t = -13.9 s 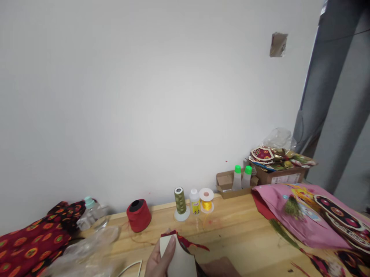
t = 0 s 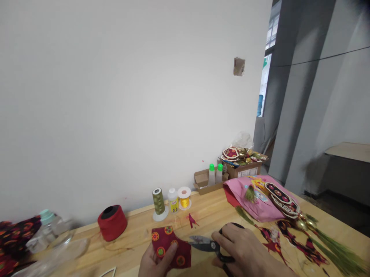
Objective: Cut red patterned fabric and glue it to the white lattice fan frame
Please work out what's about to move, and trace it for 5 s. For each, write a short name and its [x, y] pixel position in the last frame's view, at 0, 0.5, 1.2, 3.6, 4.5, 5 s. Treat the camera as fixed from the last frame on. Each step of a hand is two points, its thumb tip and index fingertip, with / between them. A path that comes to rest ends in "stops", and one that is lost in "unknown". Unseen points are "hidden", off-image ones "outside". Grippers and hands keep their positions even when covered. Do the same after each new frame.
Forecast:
red patterned fabric piece with white backing: hidden [172, 248] [172, 248] [170, 247] [163, 256] [168, 254]
black-handled scissors: [213, 245] [212, 248] [211, 247] [212, 244] [202, 237] [204, 235]
right hand: [217, 261]/[214, 244] [217, 260]/[213, 245] [216, 258]/[215, 246] [208, 252]/[200, 237] [192, 237]/[192, 227] [194, 236]/[194, 226]

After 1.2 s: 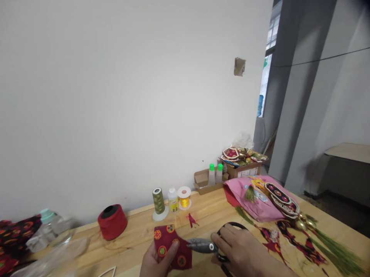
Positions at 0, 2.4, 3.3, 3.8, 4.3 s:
red patterned fabric piece with white backing: [172, 248] [170, 246] [164, 256] [168, 253] [170, 245]
black-handled scissors: [212, 247] [212, 244] [202, 236] [204, 235] [205, 244]
left hand: [178, 240]/[173, 238] [175, 239]/[170, 235] [175, 250]/[187, 240] [173, 238]/[172, 230] [177, 238]/[165, 228]
right hand: [217, 257]/[215, 246] [209, 251]/[201, 237] [192, 237]/[192, 226] [195, 236]/[194, 226] [205, 265]/[205, 247]

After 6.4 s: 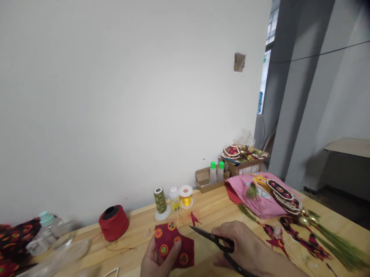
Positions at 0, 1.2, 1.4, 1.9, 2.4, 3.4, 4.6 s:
black-handled scissors: [215, 239] [212, 243] [211, 243] [212, 244] [209, 244] [207, 244] [212, 235]
right hand: [217, 265]/[224, 252] [214, 257]/[216, 245] [213, 261]/[218, 249] [216, 274]/[216, 251] [211, 264]/[213, 248] outside/[211, 250] [210, 257]/[219, 250]

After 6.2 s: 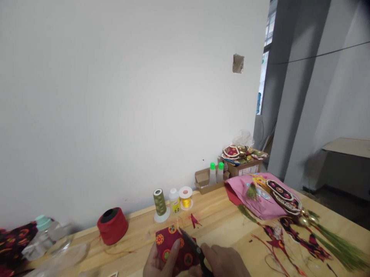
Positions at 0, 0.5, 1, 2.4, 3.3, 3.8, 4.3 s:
black-handled scissors: [198, 252] [217, 233] [206, 241] [215, 260] [216, 255] [215, 257] [217, 234]
right hand: [196, 264]/[204, 257] [212, 248]/[212, 243] [195, 251]/[193, 244] outside/[222, 273] outside/[225, 271] outside [209, 255]/[205, 233]

